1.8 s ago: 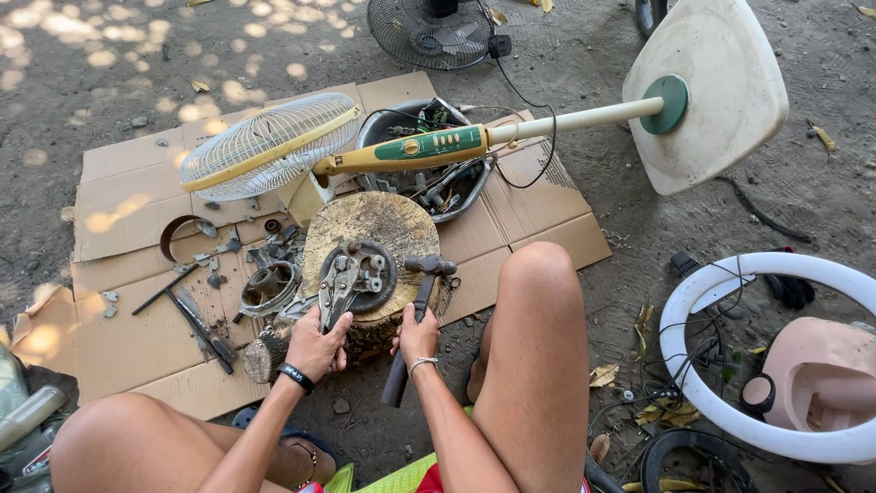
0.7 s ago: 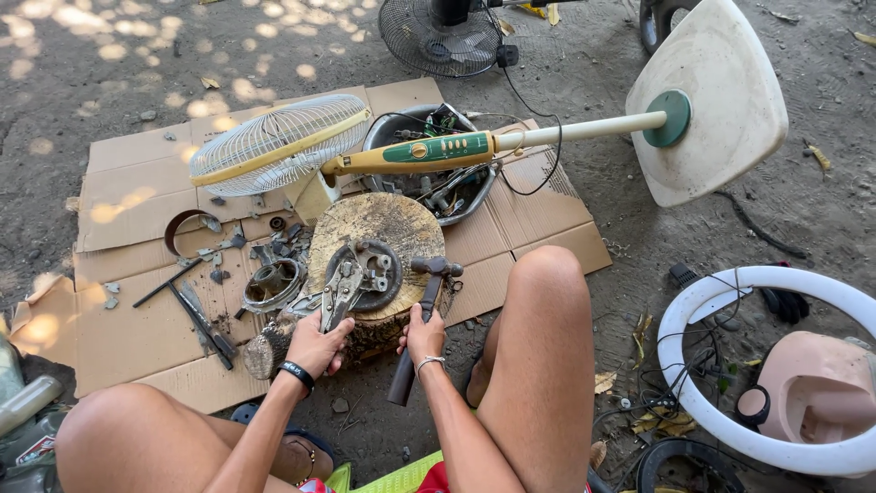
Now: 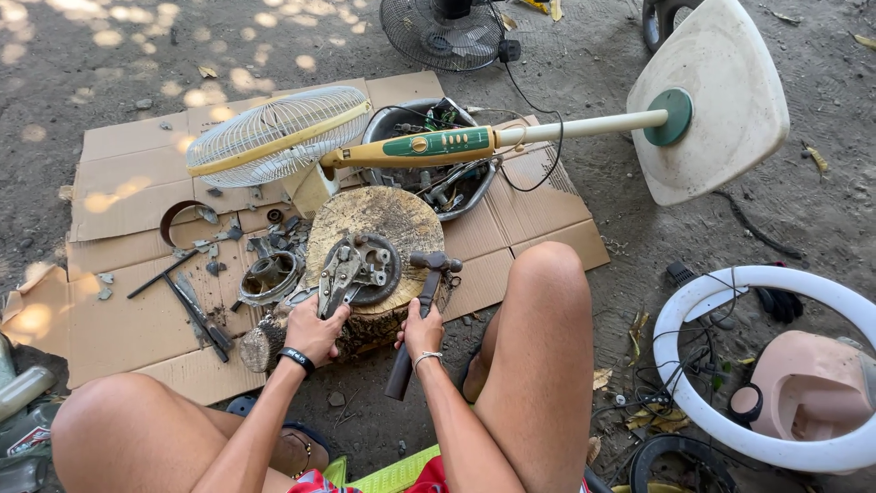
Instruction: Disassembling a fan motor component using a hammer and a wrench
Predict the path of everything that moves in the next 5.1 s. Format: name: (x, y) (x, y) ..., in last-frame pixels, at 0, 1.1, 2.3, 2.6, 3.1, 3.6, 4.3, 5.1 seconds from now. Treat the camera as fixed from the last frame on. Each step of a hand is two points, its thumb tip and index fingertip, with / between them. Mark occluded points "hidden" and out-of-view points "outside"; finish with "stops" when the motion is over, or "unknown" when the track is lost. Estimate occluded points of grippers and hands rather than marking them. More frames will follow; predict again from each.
ball-peen hammer: (424, 303) (431, 303) (406, 232) (395, 286) (385, 281) (389, 202) (394, 270) (390, 287)
silver locking pliers: (337, 281) (347, 279) (355, 280) (361, 288) (356, 287) (354, 281) stops
left hand: (343, 311)/(336, 320) (350, 314)/(345, 320) (357, 316)/(352, 320) (355, 319)/(350, 323) (356, 317)/(350, 319) (352, 318)/(349, 324) (359, 316)/(353, 319) (366, 311)/(357, 308)
right hand: (415, 302)/(410, 312) (421, 302)/(424, 313) (393, 307)/(400, 304) (393, 307)/(399, 306) (393, 309)/(400, 311) (379, 244)/(388, 250) (398, 305)/(408, 298) (391, 312)/(402, 313)

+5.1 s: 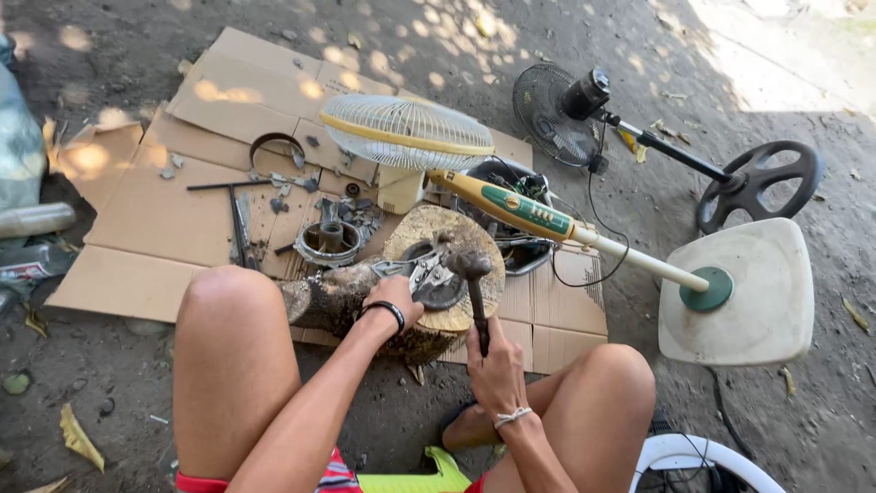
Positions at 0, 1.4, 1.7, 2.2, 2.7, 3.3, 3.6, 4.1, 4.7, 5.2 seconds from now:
ball-peen hammer: (478, 304) (461, 293) (463, 298) (472, 311) (470, 315) (469, 321) (474, 324) (506, 287) (470, 324) (481, 318)
left hand: (418, 307)/(405, 299) (403, 299)/(401, 303) (402, 299)/(399, 302) (407, 298)/(404, 303) (414, 297)/(407, 302) (409, 297)/(405, 301) (410, 296)/(405, 299) (418, 304)/(409, 294) (406, 301)/(407, 303) (407, 305)/(404, 303)
right hand: (471, 325)/(473, 330) (451, 304)/(456, 308) (452, 311)/(456, 314) (463, 315)/(464, 318) (455, 329)/(470, 324) (453, 326)/(450, 336) (458, 324)/(457, 336) (478, 311)/(478, 328) (457, 351)/(462, 366) (461, 341)/(468, 354)

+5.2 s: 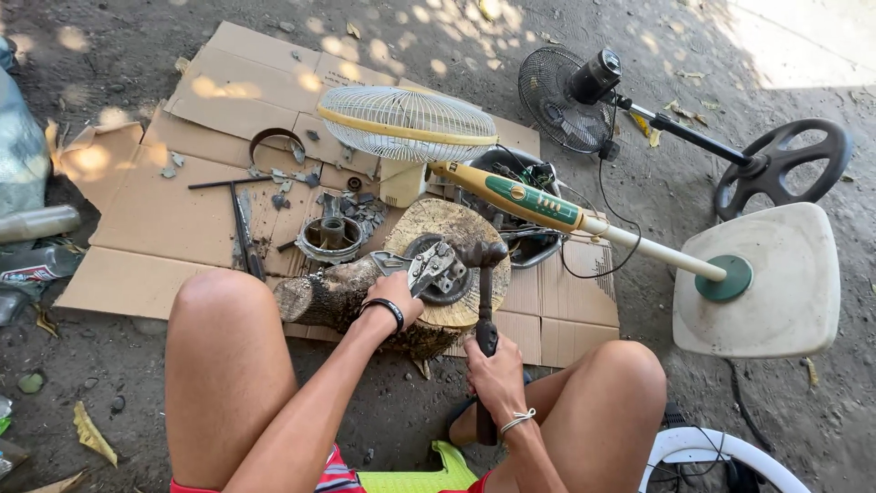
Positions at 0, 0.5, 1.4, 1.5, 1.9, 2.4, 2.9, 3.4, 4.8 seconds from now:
ball-peen hammer: (486, 316) (641, 249) (478, 318) (487, 317) (642, 259) (482, 323) (505, 303) (475, 300) (498, 304)
silver locking pliers: (427, 268) (430, 271) (428, 268) (427, 266) (427, 271) (424, 267) (425, 266) (429, 262) (412, 255)
left hand: (410, 304)/(407, 301) (415, 307)/(405, 298) (411, 306)/(406, 301) (410, 305)/(407, 301) (407, 306)/(405, 303) (405, 307)/(403, 307) (404, 305)/(403, 302) (415, 300)/(402, 287) (404, 294)/(396, 288)
right hand: (466, 341)/(473, 354) (543, 295)/(550, 291) (461, 346)/(467, 360) (468, 345)/(472, 358) (563, 280)/(563, 282) (469, 348)/(474, 365) (481, 332)/(486, 340) (467, 321)/(470, 336) (476, 329)/(476, 336)

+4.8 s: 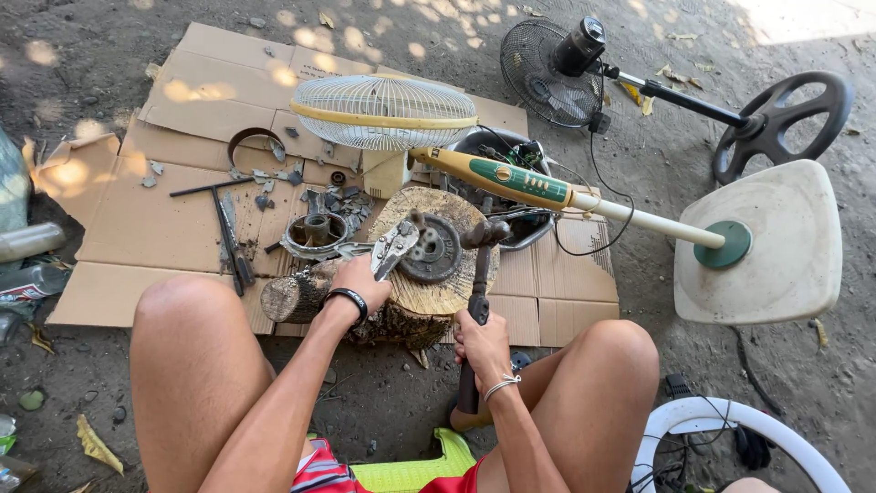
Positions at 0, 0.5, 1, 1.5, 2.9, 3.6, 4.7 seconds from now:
ball-peen hammer: (479, 290) (467, 293) (448, 287) (444, 291) (435, 273) (460, 255) (488, 284)
silver locking pliers: (393, 248) (405, 262) (406, 263) (399, 252) (406, 266) (403, 264) (413, 255)
left hand: (387, 288)/(380, 282) (391, 300)/(391, 296) (390, 304)/(391, 303) (383, 294)/(384, 292) (392, 302)/(385, 295) (390, 302)/(390, 296) (396, 292)/(390, 282)
right hand: (458, 318)/(459, 324) (450, 318)/(452, 327) (436, 310)/(441, 321) (436, 316)/(439, 318) (431, 293)/(439, 303) (446, 284)/(452, 296) (470, 308)/(480, 318)

